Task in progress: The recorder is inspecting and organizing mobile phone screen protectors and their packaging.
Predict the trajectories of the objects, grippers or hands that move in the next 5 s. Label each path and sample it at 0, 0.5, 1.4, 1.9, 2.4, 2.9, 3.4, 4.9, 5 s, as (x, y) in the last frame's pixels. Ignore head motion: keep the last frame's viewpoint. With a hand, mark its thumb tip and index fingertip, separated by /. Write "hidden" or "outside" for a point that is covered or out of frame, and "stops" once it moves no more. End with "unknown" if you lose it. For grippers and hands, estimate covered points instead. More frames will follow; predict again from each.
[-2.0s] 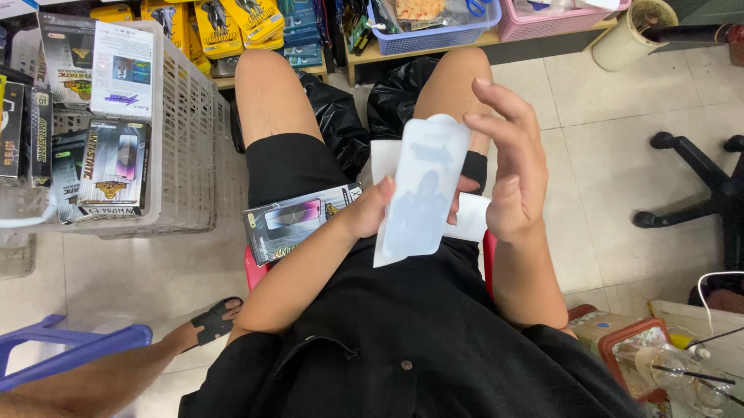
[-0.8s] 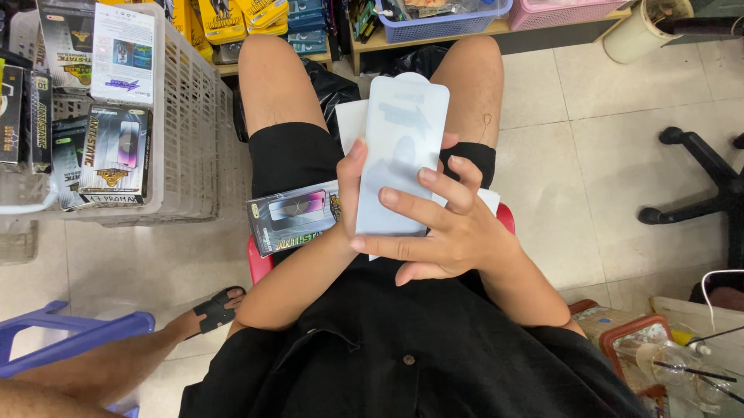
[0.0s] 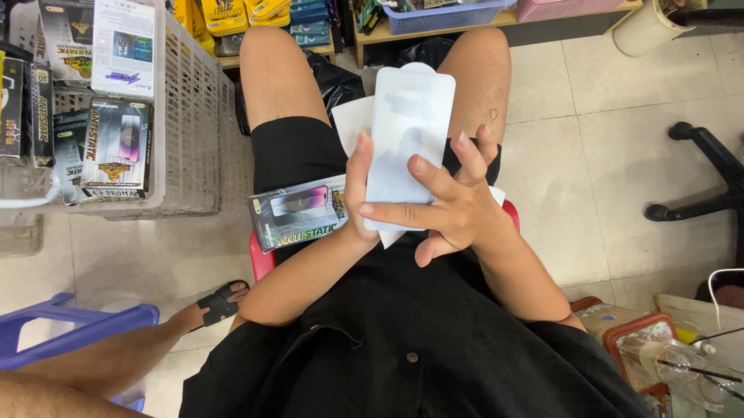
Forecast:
anti-static screen protector box: (305, 212) (305, 212) (305, 212) (305, 212) (305, 212) (305, 212) (305, 212) (327, 212) (328, 220)
screen protector with tabbed backing: (408, 149) (423, 146) (453, 192) (499, 179) (600, 164) (558, 173) (518, 158) hidden hidden
white paper sleeve: (353, 125) (368, 127) (418, 159) (433, 171) (433, 169) (437, 167) (436, 168) (464, 188) (473, 190)
left hand: (354, 136)/(420, 116) (368, 140)/(427, 135) (417, 168)/(473, 186) (436, 176)/(465, 148) (444, 173)/(448, 159) (446, 180)/(440, 165) (448, 185)/(448, 168) (365, 248)/(365, 174) (371, 261)/(371, 186)
right hand: (419, 269)/(369, 206) (447, 267)/(382, 193) (503, 190)/(511, 93) (516, 175)/(537, 152) (674, 167)/(706, 149) (627, 180)/(681, 166) (563, 159)/(633, 141) (497, 176)/(504, 165) (505, 174)/(512, 162)

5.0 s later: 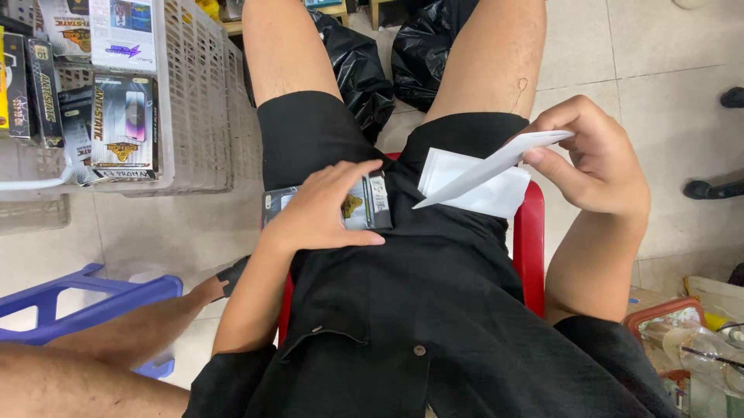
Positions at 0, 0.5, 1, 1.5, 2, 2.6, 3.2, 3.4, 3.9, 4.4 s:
anti-static screen protector box: (330, 204) (332, 193) (348, 209) (353, 199) (362, 227) (366, 212) (365, 205) (353, 188) (332, 172) (325, 188)
white paper sleeve: (491, 170) (464, 221) (395, 232) (395, 228) (418, 264) (424, 257) hidden hidden hidden hidden
white paper sleeve: (477, 188) (477, 188) (477, 188) (477, 188) (477, 188) (477, 188) (477, 188) (477, 188) (477, 170) (492, 160)
left hand: (379, 244)/(378, 164) (341, 271)/(361, 131) (334, 241)/(406, 166) (332, 223)/(334, 219) (363, 260)/(345, 254) (365, 243)/(331, 241) (361, 229)/(326, 220) (343, 208)/(309, 196) (369, 197)/(381, 180) (374, 251)/(395, 186)
right hand: (528, 151)/(537, 138) (469, 215)/(465, 208) (412, 235)/(408, 226) (421, 228)/(410, 218) (444, 275)/(429, 257) (461, 274)/(472, 266) (442, 259)/(445, 203) (481, 200)/(490, 150) (484, 186)/(504, 140) (509, 153)/(514, 138)

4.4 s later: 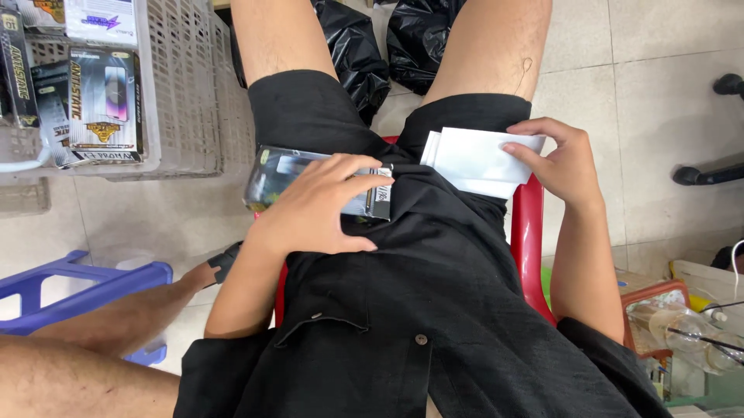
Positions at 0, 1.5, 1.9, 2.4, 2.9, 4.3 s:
anti-static screen protector box: (320, 183) (307, 193) stops
white paper sleeve: (488, 156) (462, 230) (469, 244) (462, 204) (432, 160) (437, 120)
screen protector with tabbed backing: hidden hidden hidden hidden (612, 183) (421, 105)
left hand: (369, 248)/(391, 182) (450, 255)/(501, 183) (446, 272)/(500, 188) (440, 243)/(478, 174) (421, 134)/(481, 130) (362, 105)/(433, 87)
right hand: (505, 148)/(511, 134) (505, 181)/(525, 165) (497, 229)/(503, 208) (517, 182)/(526, 172) outside (417, 233)/(401, 178)

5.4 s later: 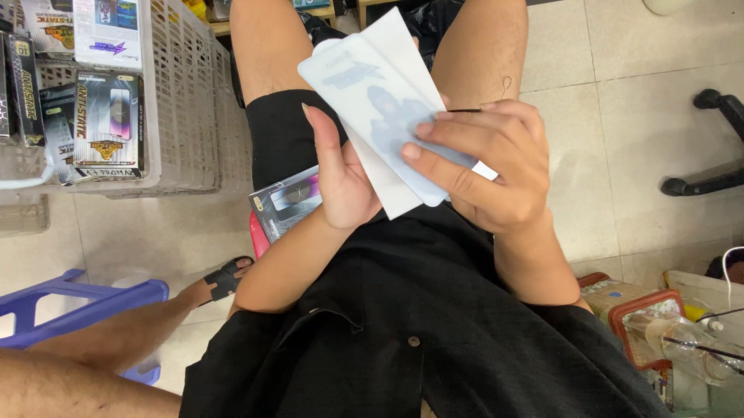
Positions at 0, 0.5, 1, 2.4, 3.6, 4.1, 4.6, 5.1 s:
white paper sleeve: (389, 116) (384, 119) hidden (446, 148) (431, 167) (435, 154) (425, 145) (419, 146)
screen protector with tabbed backing: (386, 120) (382, 101) (415, 117) (475, 168) (593, 144) (562, 111) (467, 125) hidden
left hand: (305, 116)/(418, 102) (308, 109)/(416, 106) (343, 99)/(456, 100) (439, 177)/(476, 176) (439, 163)/(447, 122) (432, 148)/(435, 135) (420, 133)/(422, 116) (417, 133)/(419, 117)
right hand: (419, 162)/(401, 149) (406, 232)/(393, 175) (386, 268)/(357, 216) (536, 127)/(501, 69) (688, 144)/(729, 110) (586, 122)/(645, 96) (507, 131)/(509, 102) (457, 145)/(455, 115)

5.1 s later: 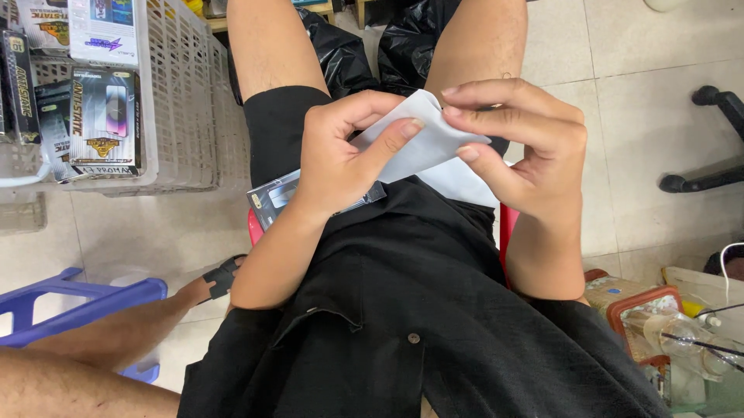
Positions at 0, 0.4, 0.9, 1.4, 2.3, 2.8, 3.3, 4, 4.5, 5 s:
anti-static screen protector box: (305, 200) (323, 186) (351, 196) (361, 224) (367, 233) (363, 223) (315, 167) (297, 197) stops
white paper sleeve: (416, 139) (480, 113) (497, 170) (461, 237) (430, 279) hidden hidden hidden hidden hidden
white paper sleeve: (462, 183) (462, 183) (462, 183) (462, 183) (462, 183) (462, 183) (466, 165) (518, 114) (450, 198) (435, 203)
left hand: (415, 127)/(417, 110) (370, 205)/(370, 135) (322, 235)/(376, 133) (312, 264)/(392, 154) (326, 278)/(403, 164) (322, 270)/(396, 156) (360, 197)/(350, 108) (393, 162)/(388, 102) (449, 235)/(494, 176) (444, 224)/(469, 179)
right hand: (455, 138)/(453, 107) (494, 109)/(512, 97) (532, 146)/(564, 125) (499, 263)/(531, 231) (455, 286)/(457, 274) (470, 270)/(463, 239) (481, 193)/(502, 146) (556, 116)/(567, 114) (506, 180)/(530, 165) (473, 199)/(484, 178)

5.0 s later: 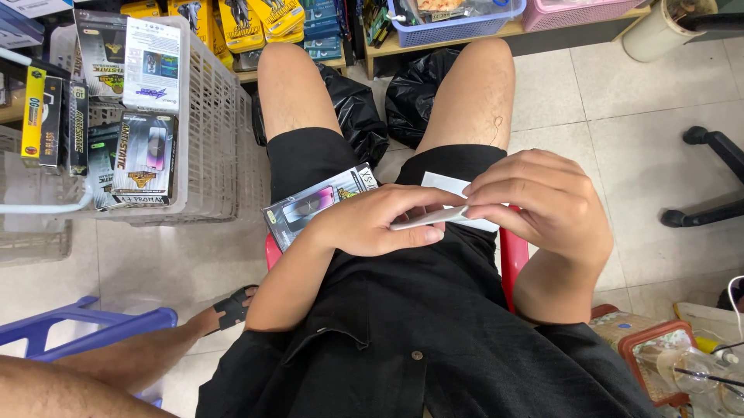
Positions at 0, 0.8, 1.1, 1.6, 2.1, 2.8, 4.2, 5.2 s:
white paper sleeve: (432, 217) (426, 187) (431, 206) (409, 198) (340, 130) (337, 126) (382, 144) (401, 146)
screen protector with tabbed backing: hidden (545, 200) (486, 284) (445, 218) (390, 155) (390, 151) (421, 178) (433, 182)
left hand: (442, 239)/(464, 201) (429, 207)/(451, 164) (422, 229)/(460, 195) (410, 223)/(478, 189) (336, 145)/(420, 122) (332, 144)/(414, 115) (378, 159)/(444, 169) (397, 164)/(456, 182)
right hand: (466, 216)/(474, 196) (626, 206)/(638, 198) (568, 224)/(570, 218) (488, 170)/(500, 153) (386, 285)/(364, 247) (373, 286)/(349, 242) (461, 253)/(398, 169) (487, 196)/(425, 127)

